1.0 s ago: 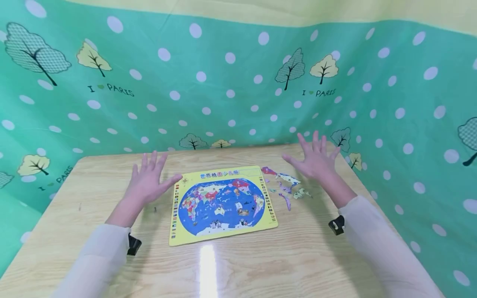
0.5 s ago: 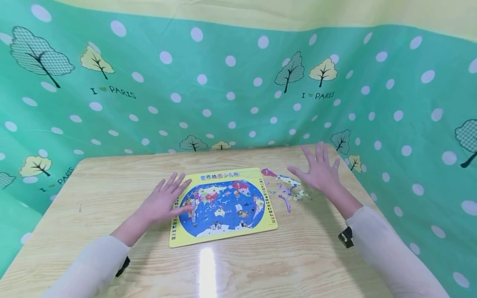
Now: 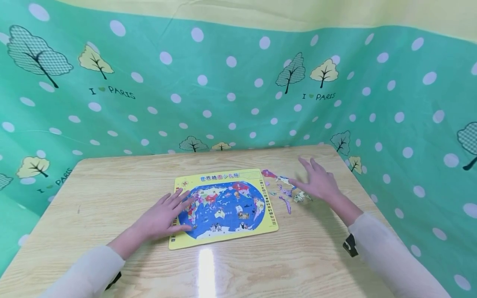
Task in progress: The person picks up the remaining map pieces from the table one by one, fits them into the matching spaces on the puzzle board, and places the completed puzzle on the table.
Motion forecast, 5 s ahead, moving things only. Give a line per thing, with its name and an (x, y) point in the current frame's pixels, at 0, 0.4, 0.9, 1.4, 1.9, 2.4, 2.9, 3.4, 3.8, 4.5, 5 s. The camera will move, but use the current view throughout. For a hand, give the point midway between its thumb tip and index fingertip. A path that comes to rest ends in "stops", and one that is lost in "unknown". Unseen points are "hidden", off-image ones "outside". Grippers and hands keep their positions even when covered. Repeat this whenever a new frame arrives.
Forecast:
pale yellow map piece: (305, 196) (305, 196) (303, 193) (302, 194) (302, 194) (301, 194) (301, 195) (303, 193) (306, 194) (303, 189) (293, 189)
right hand: (294, 168) (297, 179) (303, 191) (303, 194) (303, 194) (302, 193) (302, 193) (303, 194) (305, 192) (304, 186) (293, 186)

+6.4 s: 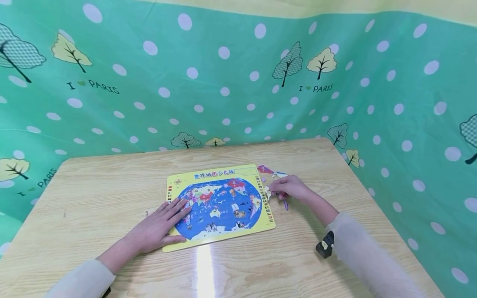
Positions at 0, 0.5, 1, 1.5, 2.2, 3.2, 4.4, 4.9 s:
pale yellow map piece: (268, 192) (260, 197) (258, 198) (258, 201) stops
right hand: (268, 190) (261, 194) (259, 197) (258, 201) (258, 203) (254, 205) (253, 205) (264, 193)

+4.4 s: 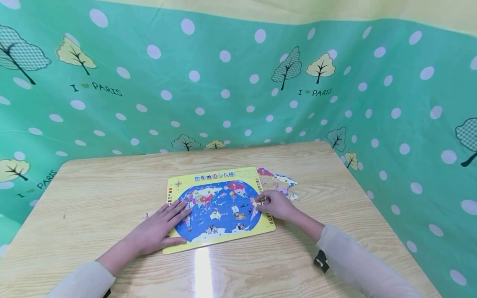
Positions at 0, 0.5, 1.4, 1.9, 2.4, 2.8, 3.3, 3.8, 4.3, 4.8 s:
right hand: (253, 207) (264, 195) (280, 197) (279, 199) (279, 200) (279, 200) (279, 201) (279, 199) stops

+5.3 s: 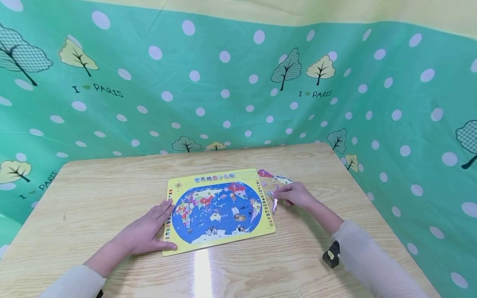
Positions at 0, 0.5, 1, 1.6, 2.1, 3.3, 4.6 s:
long purple map piece: (274, 204) (265, 205) (259, 207) (255, 209) stops
right hand: (272, 196) (261, 199) (256, 201) (253, 204) (253, 206) (250, 210) (248, 212)

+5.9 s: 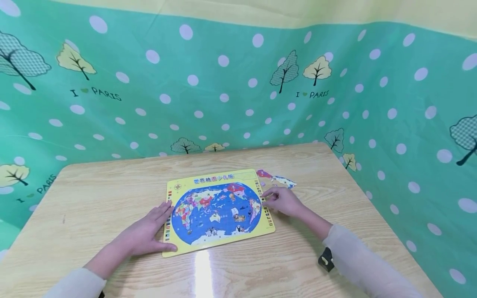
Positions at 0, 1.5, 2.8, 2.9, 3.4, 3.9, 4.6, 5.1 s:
right hand: (260, 203) (281, 186) (274, 185) stops

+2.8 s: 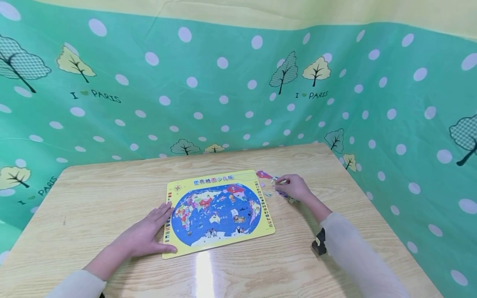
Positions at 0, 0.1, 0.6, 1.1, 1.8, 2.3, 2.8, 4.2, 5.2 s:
tiny pinkish map piece: (277, 187) (276, 187) (276, 187) (276, 186) (275, 186) (272, 184) (263, 186) (251, 200) (251, 200)
right hand: (273, 186) (273, 186) (273, 186) (272, 187) (275, 185) (273, 184) (264, 186) (249, 200) (250, 201)

